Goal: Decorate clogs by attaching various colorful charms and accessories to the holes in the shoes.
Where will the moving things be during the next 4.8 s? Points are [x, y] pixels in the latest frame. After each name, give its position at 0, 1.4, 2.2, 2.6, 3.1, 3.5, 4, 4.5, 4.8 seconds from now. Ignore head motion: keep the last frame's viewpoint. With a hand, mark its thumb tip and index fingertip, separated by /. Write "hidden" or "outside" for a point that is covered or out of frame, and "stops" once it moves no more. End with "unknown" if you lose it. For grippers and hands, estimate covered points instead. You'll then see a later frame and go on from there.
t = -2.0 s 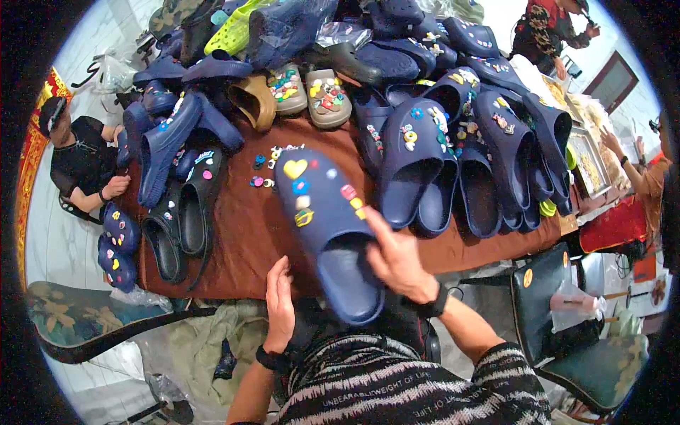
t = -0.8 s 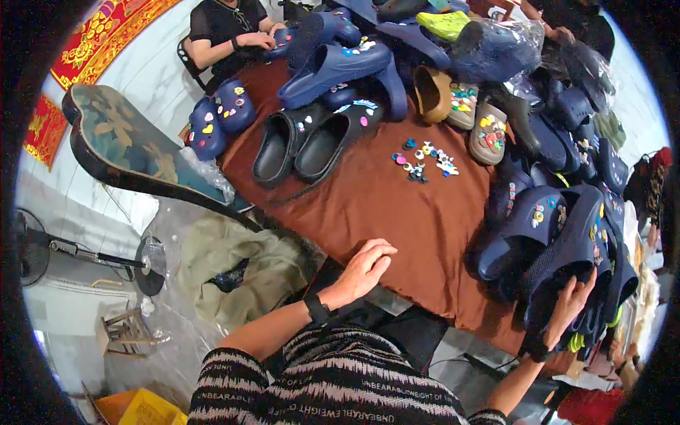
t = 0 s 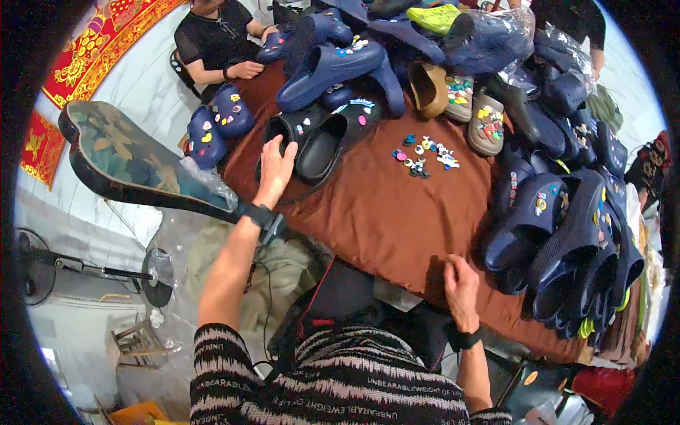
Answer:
black clog: [285, 138] [390, 216] [392, 223] [395, 221] [396, 220] [397, 221] [392, 220] [404, 213] [404, 214]
blue flower charm: [307, 121] [430, 190] [433, 181] [434, 178] [432, 162] stops
white heart charm: [300, 129] [420, 218] [424, 223] [424, 216] [426, 216] [429, 206] [433, 194] [437, 181] [437, 181]
left hand: [292, 144]/[278, 136] [394, 242]/[393, 224] [405, 258]/[395, 238] [411, 252]/[396, 236] [409, 254]/[403, 238] [407, 253]/[401, 237] [407, 251]/[394, 232] [397, 250]/[391, 215] [401, 251]/[387, 206]
right hand: [449, 266]/[449, 258] [441, 225]/[439, 217] [433, 198]/[430, 191] [438, 183]/[442, 179] [429, 228]/[427, 212] [430, 225]/[429, 217] [435, 201]/[444, 200] [421, 242]/[421, 220] [418, 238]/[421, 224]

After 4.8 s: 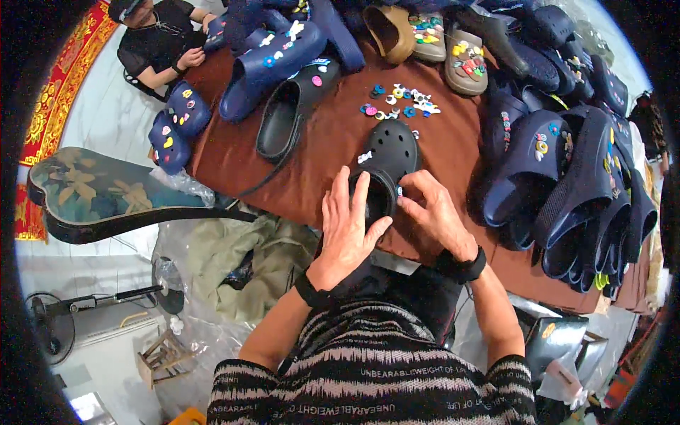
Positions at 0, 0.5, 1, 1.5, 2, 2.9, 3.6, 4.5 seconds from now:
small blue and pink charm: [401, 191] [410, 165] [418, 141] hidden hidden hidden hidden hidden
white and purple figure charm: [364, 156] [364, 156] [364, 157] [363, 157] [363, 159] [349, 154] hidden hidden
white and blue bunny charm: [427, 107] [427, 107] [427, 107] [427, 107] [427, 107] [427, 107] [425, 106] [411, 130]
right hand: [402, 201]/[404, 185] [404, 199]/[400, 181] [418, 148]/[414, 147] [373, 154]/[369, 145] [362, 152]/[367, 147] [344, 153]/[355, 148] [434, 102]/[436, 99] [417, 130]/[419, 135]

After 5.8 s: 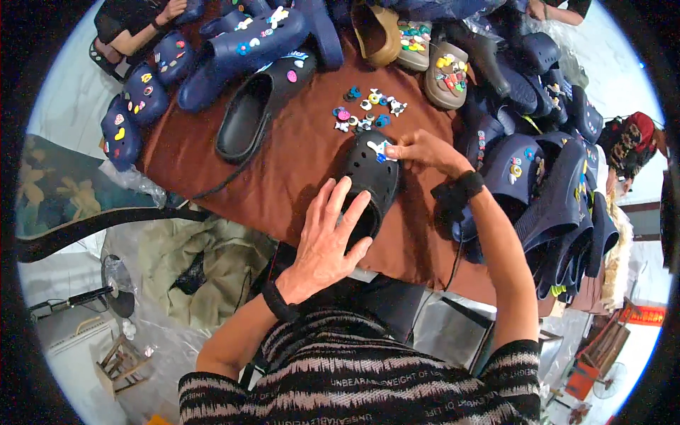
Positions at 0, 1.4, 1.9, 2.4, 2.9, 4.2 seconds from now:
small blue and pink charm: hidden hidden hidden hidden [402, 137] [390, 171]
right hand: [385, 152]/[401, 162] [390, 113]/[391, 108] [396, 113]/[395, 107] [385, 130]/[381, 118] [400, 142]/[400, 137] [398, 184]/[390, 172]

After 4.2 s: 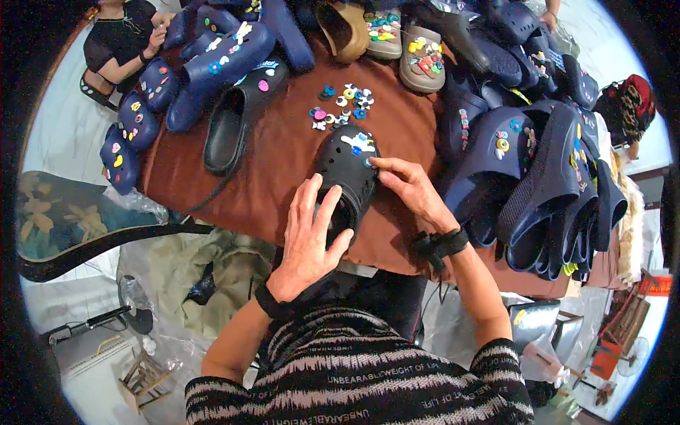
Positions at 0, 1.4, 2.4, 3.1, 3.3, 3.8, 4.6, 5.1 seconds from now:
black clog: hidden hidden [348, 192] [337, 197] [322, 197] stops
blue flower charm: [360, 114] [375, 181] [363, 181] [353, 176] [339, 166] stops
white heart charm: hidden hidden [370, 136] [370, 136] [370, 136] [360, 150] [342, 177] [340, 178]
small blue and pink charm: [370, 163] hidden [373, 162] [365, 157] [338, 148] stops
white and blue bunny charm: hidden hidden [362, 143] [353, 140] [321, 134] [323, 134] stops
right hand: [379, 175]/[370, 164] [382, 174]/[379, 177] [365, 178]/[378, 193] [355, 185]/[361, 190] [341, 169]/[346, 173] [362, 140]/[369, 134] [343, 172]/[343, 179] [333, 175]/[344, 186]

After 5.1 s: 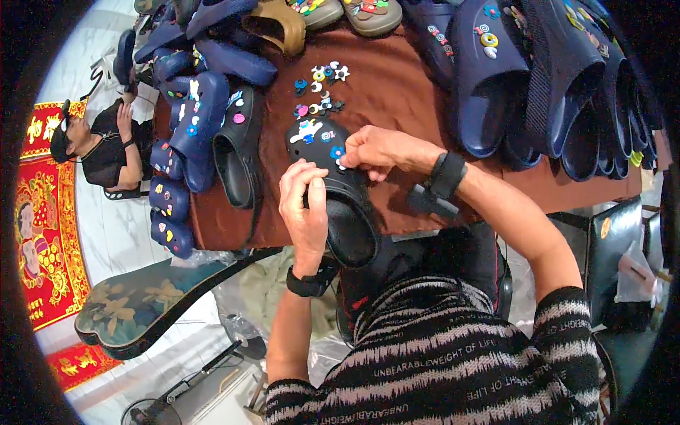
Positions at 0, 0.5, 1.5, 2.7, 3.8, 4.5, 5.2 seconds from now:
white and purple figure charm: hidden hidden hidden [360, 152] [339, 106] [344, 170] [338, 177]
right hand: [337, 162]/[354, 165] [339, 165]/[359, 170] [349, 129]/[355, 126] [362, 151]/[358, 153] [341, 106]/[344, 105] [346, 165]/[350, 165] [342, 178]/[352, 160]

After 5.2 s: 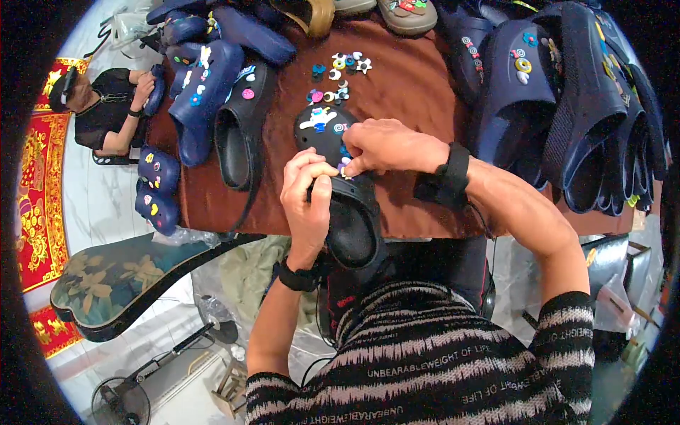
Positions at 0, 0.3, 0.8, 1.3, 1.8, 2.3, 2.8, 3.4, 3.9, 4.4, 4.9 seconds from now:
black clog: [341, 187] [340, 184] [340, 186] [340, 186] [339, 186] [338, 187] [338, 183] [350, 182] stops
blue flower charm: [345, 150] [344, 147] [345, 144] [346, 147] [346, 149] [350, 147] [348, 145] [365, 149] stops
white heart charm: [346, 160] [346, 159] [348, 158] [349, 158] [348, 161] [351, 157] [352, 156] [369, 159] stops
small blue and pink charm: [340, 127] [340, 128] [343, 127] [343, 127] [342, 128] [341, 127] [339, 129] [356, 132] stops
white and purple figure charm: [344, 171] [343, 169] [347, 168] [344, 170] [340, 171] [353, 165] [356, 166] [373, 167] stops
white and blue bunny charm: [318, 119] [317, 121] [320, 120] [320, 119] [320, 120] [318, 121] [314, 121] [333, 119] [334, 119] [337, 118] hidden
yellow round charm: [339, 64] [339, 64] [339, 64] [339, 64] [339, 64] [339, 64] [339, 64] [340, 63] [344, 61] [341, 57] [325, 132]
left hand: [323, 177]/[330, 172] [318, 176]/[326, 172] [319, 174]/[328, 171] [318, 173]/[328, 169] [321, 172]/[328, 168] [310, 167]/[321, 160] [324, 167]/[330, 158] [337, 185]/[334, 160] [343, 185]/[335, 159] stops
right hand: [348, 172]/[361, 155] [348, 171]/[363, 162] [348, 169]/[347, 164] [348, 168]/[356, 155] [343, 170]/[357, 155] [358, 161]/[374, 159] [367, 155]/[389, 156] [349, 59]/[347, 53] [354, 57]/[343, 55] [355, 56]/[352, 45] [335, 125]/[344, 118]

